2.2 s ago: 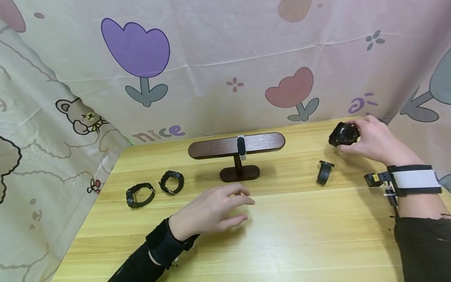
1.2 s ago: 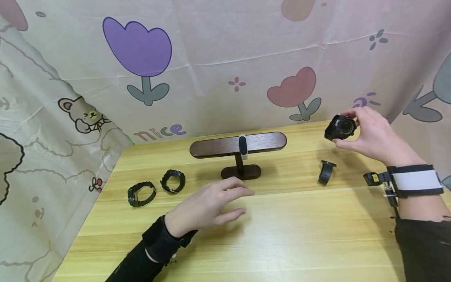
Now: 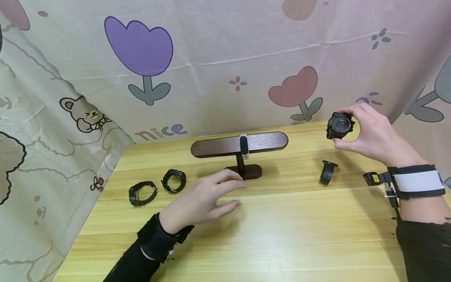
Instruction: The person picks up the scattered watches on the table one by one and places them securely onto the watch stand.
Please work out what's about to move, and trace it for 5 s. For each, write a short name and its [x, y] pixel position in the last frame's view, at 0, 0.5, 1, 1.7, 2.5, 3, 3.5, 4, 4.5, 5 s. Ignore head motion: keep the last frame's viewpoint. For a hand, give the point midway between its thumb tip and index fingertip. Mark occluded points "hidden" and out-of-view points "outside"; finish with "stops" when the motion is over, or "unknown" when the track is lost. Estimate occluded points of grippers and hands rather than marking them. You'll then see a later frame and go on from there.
large black sports watch: [340, 125] [336, 125] [331, 126] [322, 130] [311, 136] [307, 137] [300, 139] [294, 139] [284, 140] [277, 140]
left hand: [247, 197] [241, 186] [229, 173] [210, 156] [201, 150] stops
right hand: [343, 127] [339, 127] [334, 128] [325, 132] [313, 139] [309, 139] [303, 140] [297, 140] [287, 141] [279, 141]

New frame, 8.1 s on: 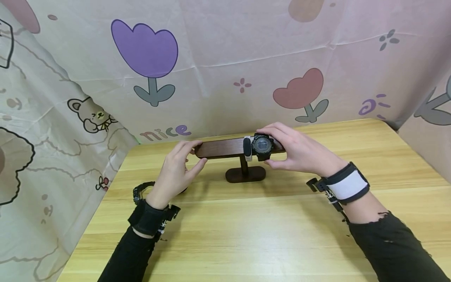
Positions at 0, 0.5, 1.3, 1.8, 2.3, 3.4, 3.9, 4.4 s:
left hand: [206, 152] [206, 152] [207, 155] [220, 163] [238, 181] [248, 192] stops
right hand: [266, 147] [272, 147] [297, 144] [322, 146] [338, 157] [337, 170] stops

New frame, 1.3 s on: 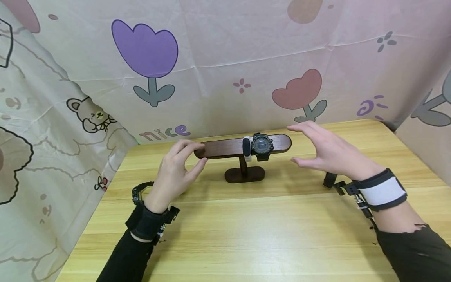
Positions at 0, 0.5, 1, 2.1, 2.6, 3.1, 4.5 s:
left hand: [207, 154] [219, 163] [237, 180] [248, 192] stops
right hand: [296, 144] [321, 146] [337, 157] [336, 171] stops

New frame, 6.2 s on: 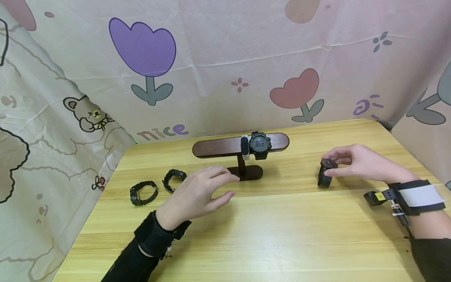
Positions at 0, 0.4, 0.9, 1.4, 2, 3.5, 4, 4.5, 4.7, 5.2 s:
black watch with slim round dial: [327, 171] [325, 166] [325, 161] [323, 158] [320, 151] [296, 140] [290, 139] [285, 141] [284, 141] [281, 141]
left hand: [240, 189] [237, 186] [230, 179] [216, 164] [207, 155] [203, 151] stops
right hand: [331, 168] [329, 164] [328, 159] [327, 157] [325, 151] [300, 139] [293, 140] [287, 142] stops

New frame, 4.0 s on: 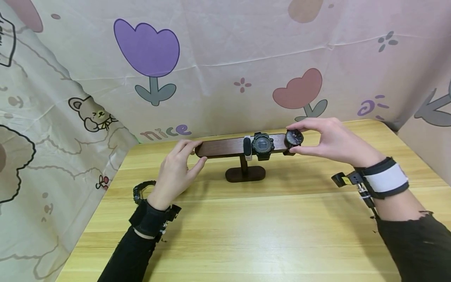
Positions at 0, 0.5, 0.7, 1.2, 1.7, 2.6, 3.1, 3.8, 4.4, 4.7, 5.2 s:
black watch with slim round dial: [293, 140] [288, 142] [287, 141] [284, 142] [282, 142] [281, 142] [281, 142] stops
left hand: [206, 151] [206, 151] [206, 151] [206, 151] [206, 151] [206, 151] [206, 151] [189, 146] [176, 161] [178, 168] [179, 173]
right hand: [296, 141] [290, 143] [289, 143] [287, 144] [284, 144] [282, 144] [283, 143] [271, 145] [232, 172] [219, 189] [214, 199]

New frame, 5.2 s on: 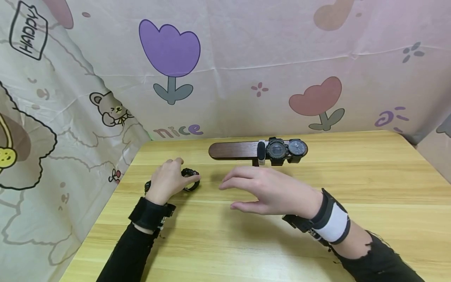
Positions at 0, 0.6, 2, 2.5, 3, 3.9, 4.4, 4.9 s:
round black digital watch: [190, 179] [190, 178] [188, 158] [190, 153] [192, 152] [197, 154] [200, 154] [203, 153]
left hand: [191, 173] [194, 180] [191, 160] [192, 156] [194, 155] [200, 156] [203, 156] [205, 155]
right hand: [229, 201] [227, 205] [229, 204] [229, 203] [231, 201] [241, 183] [260, 160] [274, 151]

